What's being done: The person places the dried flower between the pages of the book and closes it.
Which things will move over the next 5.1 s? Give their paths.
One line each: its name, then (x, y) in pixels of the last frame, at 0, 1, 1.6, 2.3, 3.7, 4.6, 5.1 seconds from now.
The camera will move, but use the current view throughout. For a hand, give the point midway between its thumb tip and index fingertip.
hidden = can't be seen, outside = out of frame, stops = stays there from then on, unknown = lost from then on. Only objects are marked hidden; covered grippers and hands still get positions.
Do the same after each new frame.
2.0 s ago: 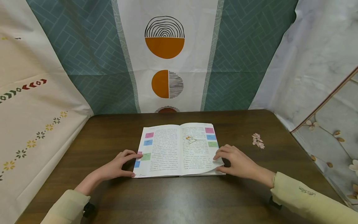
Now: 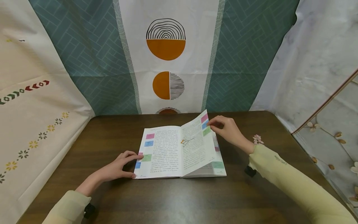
right hand: (208, 127) (175, 119) (157, 124) (146, 133) (142, 145) (142, 146) (148, 147)

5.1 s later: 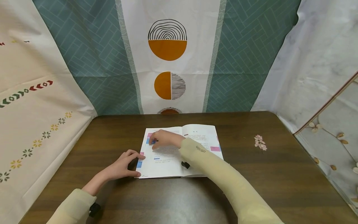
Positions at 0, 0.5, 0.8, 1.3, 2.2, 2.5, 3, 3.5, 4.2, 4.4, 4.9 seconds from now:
pink dried flower sprig: (260, 142) (260, 142) (260, 142) (260, 142) (259, 142) (258, 141) (254, 142) (242, 142) (234, 141) (234, 141) (232, 143)
right hand: (149, 147) (167, 144) (179, 140) (212, 135) (259, 141) (259, 145) (257, 146) (247, 146) (239, 144) (240, 147) (241, 147)

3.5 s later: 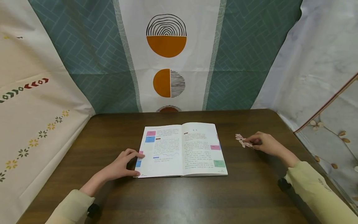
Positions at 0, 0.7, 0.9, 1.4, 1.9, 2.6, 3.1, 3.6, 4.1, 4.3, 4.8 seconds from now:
pink dried flower sprig: (243, 141) (234, 140) (234, 140) (232, 142) (232, 142) (233, 142) (232, 147) (232, 145) (231, 140) (230, 138) (221, 133)
right hand: (248, 145) (239, 143) (241, 145) (241, 146) (242, 146) (244, 148) (244, 147) (244, 148) (242, 144) (241, 142) (231, 136)

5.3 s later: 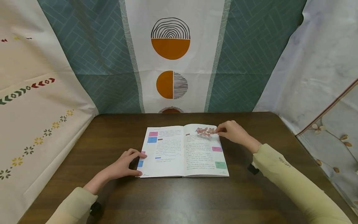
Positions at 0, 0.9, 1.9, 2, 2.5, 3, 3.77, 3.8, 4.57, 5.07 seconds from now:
pink dried flower sprig: (205, 131) (195, 133) (199, 134) stops
right hand: (216, 134) (204, 137) (206, 139) (207, 140) (207, 138) (210, 141) (211, 163) (211, 164) (212, 169) (213, 167)

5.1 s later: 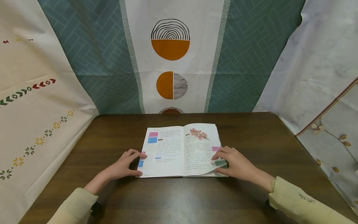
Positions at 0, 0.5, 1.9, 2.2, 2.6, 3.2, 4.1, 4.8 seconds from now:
right hand: (213, 167) (220, 158) (211, 127) (201, 121) (183, 117) (162, 121) (146, 138) (146, 142)

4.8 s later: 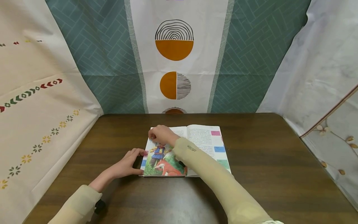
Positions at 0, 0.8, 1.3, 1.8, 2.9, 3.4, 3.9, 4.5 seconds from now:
right hand: (149, 141) (151, 143) (153, 144) (154, 144) (197, 136) (221, 146) (227, 163) (226, 166)

